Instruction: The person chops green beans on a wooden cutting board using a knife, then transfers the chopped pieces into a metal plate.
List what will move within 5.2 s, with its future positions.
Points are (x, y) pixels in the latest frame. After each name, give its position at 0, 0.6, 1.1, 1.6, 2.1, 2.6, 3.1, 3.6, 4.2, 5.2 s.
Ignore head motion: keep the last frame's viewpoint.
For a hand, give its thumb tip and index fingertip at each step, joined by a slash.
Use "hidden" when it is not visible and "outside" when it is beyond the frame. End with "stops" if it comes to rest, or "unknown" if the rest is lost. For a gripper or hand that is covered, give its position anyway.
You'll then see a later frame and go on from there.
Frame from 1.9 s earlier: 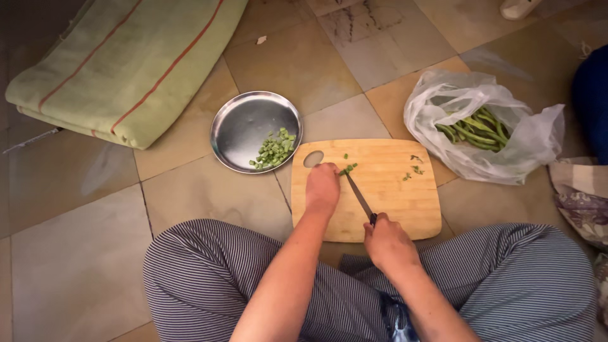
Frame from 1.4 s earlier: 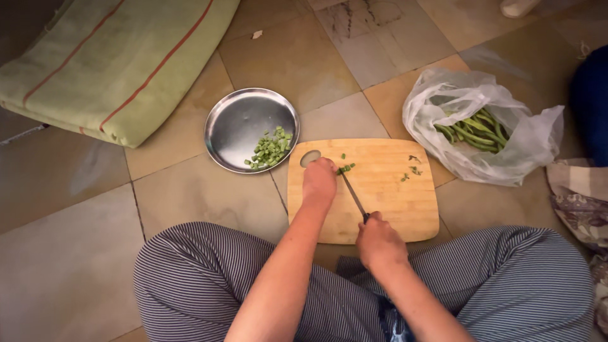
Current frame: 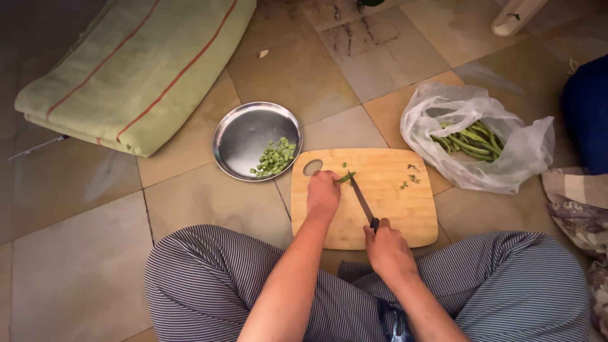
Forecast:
black-handled kitchen knife: (366, 207) (360, 207) (359, 207) (356, 206) (354, 198) (359, 211) (363, 209) (358, 209) (356, 209) (351, 210)
right hand: (367, 227)/(382, 232) (363, 230)/(378, 234) (362, 229)/(376, 233) (361, 227)/(373, 230) (363, 218)/(369, 219) (364, 235)/(376, 235) (367, 232)/(381, 236) (363, 232)/(378, 235) (358, 233)/(373, 236) (356, 230)/(367, 234)

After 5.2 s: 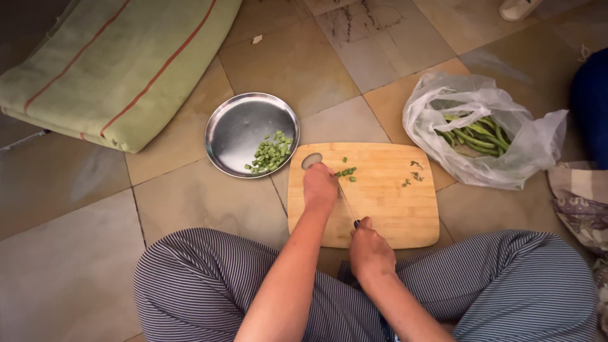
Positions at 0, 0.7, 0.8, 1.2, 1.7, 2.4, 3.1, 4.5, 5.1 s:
left hand: (332, 175)/(331, 175) (331, 175)/(332, 175) (333, 175)/(331, 174) (334, 176)/(331, 174) (335, 177)/(329, 175) (328, 181)/(319, 172) (331, 178)/(329, 176) (332, 177)/(330, 173) (335, 180)/(335, 175)
right hand: (354, 230)/(365, 233) (354, 231)/(364, 231) (353, 229)/(365, 230) (354, 231)/(367, 230) (355, 229)/(367, 229) (356, 231)/(371, 231) (361, 229)/(376, 231) (366, 231)/(369, 227) (367, 234)/(375, 228)

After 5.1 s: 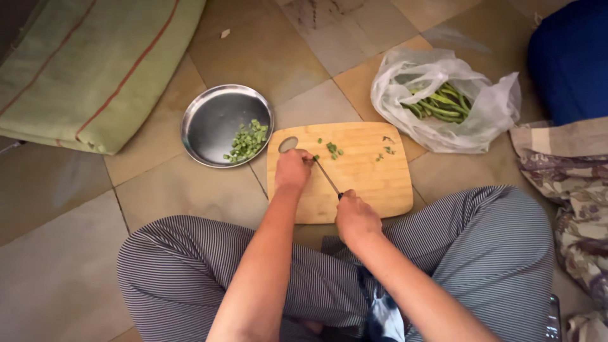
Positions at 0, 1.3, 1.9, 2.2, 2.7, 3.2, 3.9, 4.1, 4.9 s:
right hand: (343, 208)/(351, 203) (339, 207)/(353, 207) (340, 200)/(354, 204) (341, 202)/(355, 203) (335, 205)/(352, 203) (342, 198)/(355, 204) (337, 202)/(350, 208) (335, 204)/(350, 207) (332, 194)/(345, 196)

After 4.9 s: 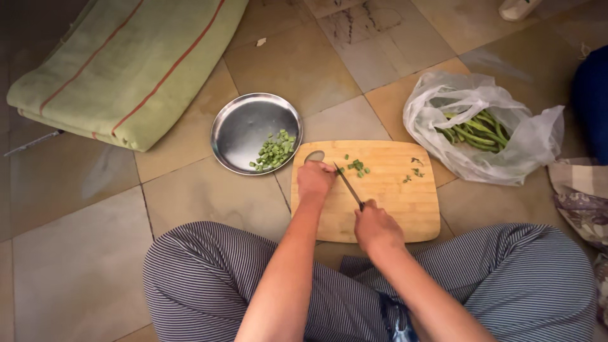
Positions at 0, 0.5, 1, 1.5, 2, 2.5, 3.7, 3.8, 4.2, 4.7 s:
black-handled kitchen knife: (352, 190) (344, 178) (354, 199) (369, 197) (362, 199) (359, 199) (353, 194) (352, 184) (354, 202) (358, 198)
left hand: (334, 172)/(332, 172) (334, 174)/(332, 170) (335, 174)/(332, 172) (334, 176)/(332, 172) (338, 173)/(337, 170) (338, 174)/(335, 173) (334, 172)/(336, 170) (336, 173)/(337, 169) (332, 174)/(329, 171) (324, 179)/(325, 176)
right hand: (357, 210)/(369, 214) (349, 200)/(360, 203) (360, 221)/(371, 225) (372, 213)/(386, 219) (366, 218)/(382, 224) (363, 220)/(376, 226) (356, 213)/(367, 216) (354, 205)/(366, 206) (360, 223)/(373, 227) (363, 218)/(378, 226)

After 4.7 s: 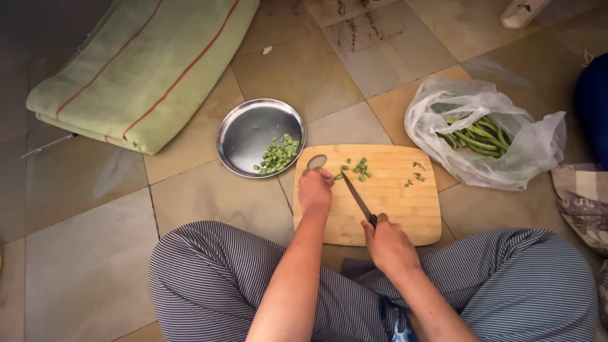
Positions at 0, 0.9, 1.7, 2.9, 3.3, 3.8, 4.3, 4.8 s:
black-handled kitchen knife: (360, 201) (352, 207) (347, 202) (359, 209) (472, 197) (467, 191) (386, 200) (381, 203)
green bean pods: (337, 177) (337, 177) (333, 176) (343, 177) hidden hidden hidden (348, 170)
left hand: (328, 183)/(329, 180) (328, 180)/(329, 179) (326, 180)/(326, 178) (327, 180)/(327, 180) (367, 187)/(371, 183) (394, 176)/(393, 168) (342, 178)/(336, 172) (350, 175)/(346, 164)
right hand: (365, 221)/(380, 229) (354, 228)/(370, 232) (353, 221)/(366, 225) (369, 230)/(381, 233) (460, 204)/(460, 223) (458, 197)/(456, 214) (393, 219)/(402, 222) (388, 222)/(396, 225)

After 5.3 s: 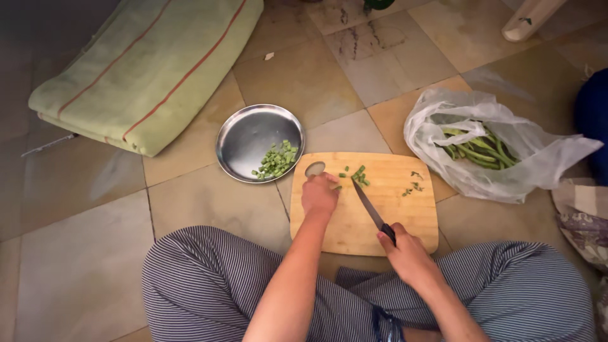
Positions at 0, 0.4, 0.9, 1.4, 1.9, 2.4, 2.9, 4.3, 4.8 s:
black-handled kitchen knife: (373, 214) (365, 218) (362, 219) (361, 218) (360, 219) (359, 217) (354, 214) (345, 200) (349, 211)
left hand: (334, 191)/(337, 186) (330, 190)/(328, 189) (323, 184)/(314, 186) (331, 193)/(326, 193) (335, 190)/(330, 190) (336, 192)/(332, 188) (335, 187)/(331, 185) (326, 184)/(329, 184) (330, 188)/(327, 182)
right hand: (380, 234)/(388, 235) (372, 236)/(383, 235) (370, 241)/(382, 238) (370, 241)/(382, 237) (369, 240)/(381, 238) (367, 239)/(380, 237) (360, 238)/(372, 242) (355, 221)/(363, 221) (362, 237)/(365, 233)

